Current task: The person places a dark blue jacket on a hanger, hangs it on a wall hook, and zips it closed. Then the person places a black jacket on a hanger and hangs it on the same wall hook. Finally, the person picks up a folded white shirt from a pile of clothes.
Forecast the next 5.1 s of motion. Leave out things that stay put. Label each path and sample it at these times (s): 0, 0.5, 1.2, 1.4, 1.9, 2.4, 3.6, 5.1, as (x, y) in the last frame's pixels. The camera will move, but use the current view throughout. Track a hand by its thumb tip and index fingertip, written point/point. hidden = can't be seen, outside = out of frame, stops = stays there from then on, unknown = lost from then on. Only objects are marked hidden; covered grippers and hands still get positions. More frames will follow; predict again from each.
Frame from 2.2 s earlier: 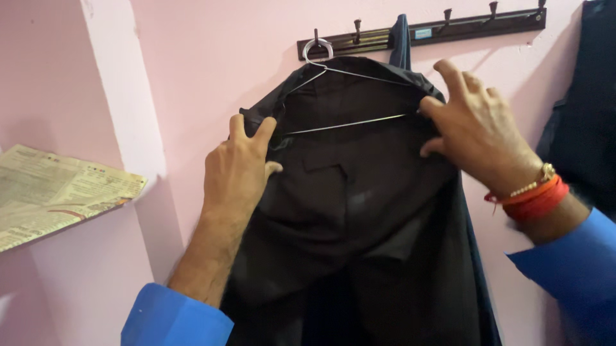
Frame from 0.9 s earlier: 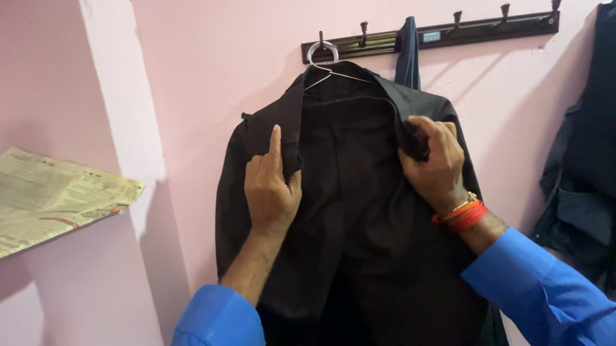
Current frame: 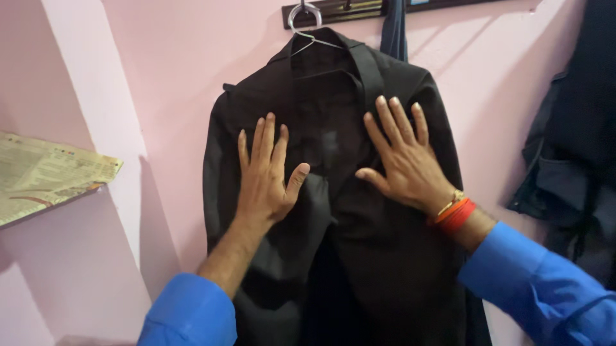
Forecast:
black jacket: (332, 197) (331, 199) (342, 196) (346, 197) (358, 217) (351, 226) (343, 277) (340, 255)
left hand: (309, 166)/(281, 124) (316, 164)/(291, 123) (380, 262)/(370, 245) (400, 305)/(386, 307) (420, 336)/outside outside outside outside
right hand: (356, 173)/(370, 113) (382, 178)/(386, 136) (377, 219)/(378, 181) (396, 218)/(394, 199) (465, 341)/(463, 332) outside outside outside

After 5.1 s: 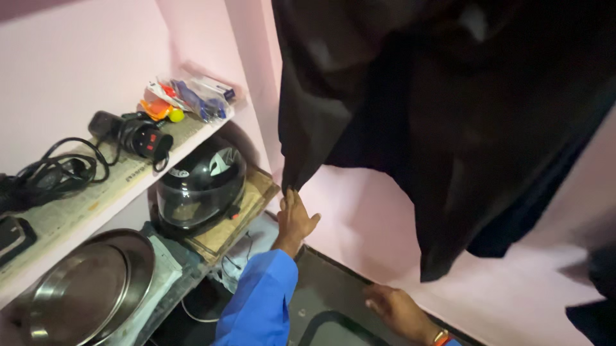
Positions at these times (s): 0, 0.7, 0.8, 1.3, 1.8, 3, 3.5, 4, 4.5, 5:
black jacket: (438, 86) (423, 89) (423, 92) (434, 74) (432, 84) (370, 242) (370, 242) hidden hidden hidden
left hand: (319, 216)/(293, 189) (305, 255)/(312, 245) (283, 241)/(284, 234) (295, 223)/(291, 233) (262, 248)/(260, 244) outside outside unknown
right hand: (365, 301)/(364, 290) (344, 232)/(337, 240) (348, 234)/(341, 242) (352, 249)/(343, 260) (347, 267)/(354, 241) outside outside outside unknown

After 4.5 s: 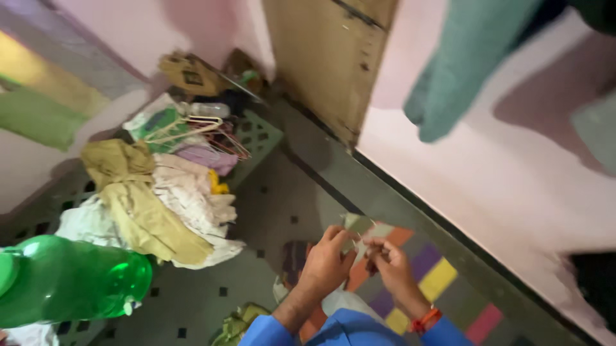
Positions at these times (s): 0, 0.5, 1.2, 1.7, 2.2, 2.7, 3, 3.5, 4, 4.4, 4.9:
white checked shirt: (188, 197) (188, 197) (188, 197) (248, 144) (243, 134) (238, 103) (231, 118) (240, 116) (242, 83) (274, 104) (289, 122)
left hand: (353, 252)/(355, 238) (287, 191)/(289, 182) (253, 166)/(255, 165) (271, 161)/(271, 161) (253, 160)/(255, 161) (262, 140)/(264, 140) (218, 158)/(235, 163) (231, 126)/(243, 124) (256, 133)/(262, 123) (230, 119)/(242, 125) (253, 115)/(259, 121)
right hand: (369, 250)/(363, 243) (307, 173)/(304, 170) (279, 159)/(278, 159) (285, 167)/(285, 168) (282, 162)/(282, 167) (262, 131)/(260, 134) (255, 139)/(246, 136) (279, 142)/(275, 129) (298, 122)/(286, 121) (324, 122)/(313, 120) (326, 141)/(322, 140)

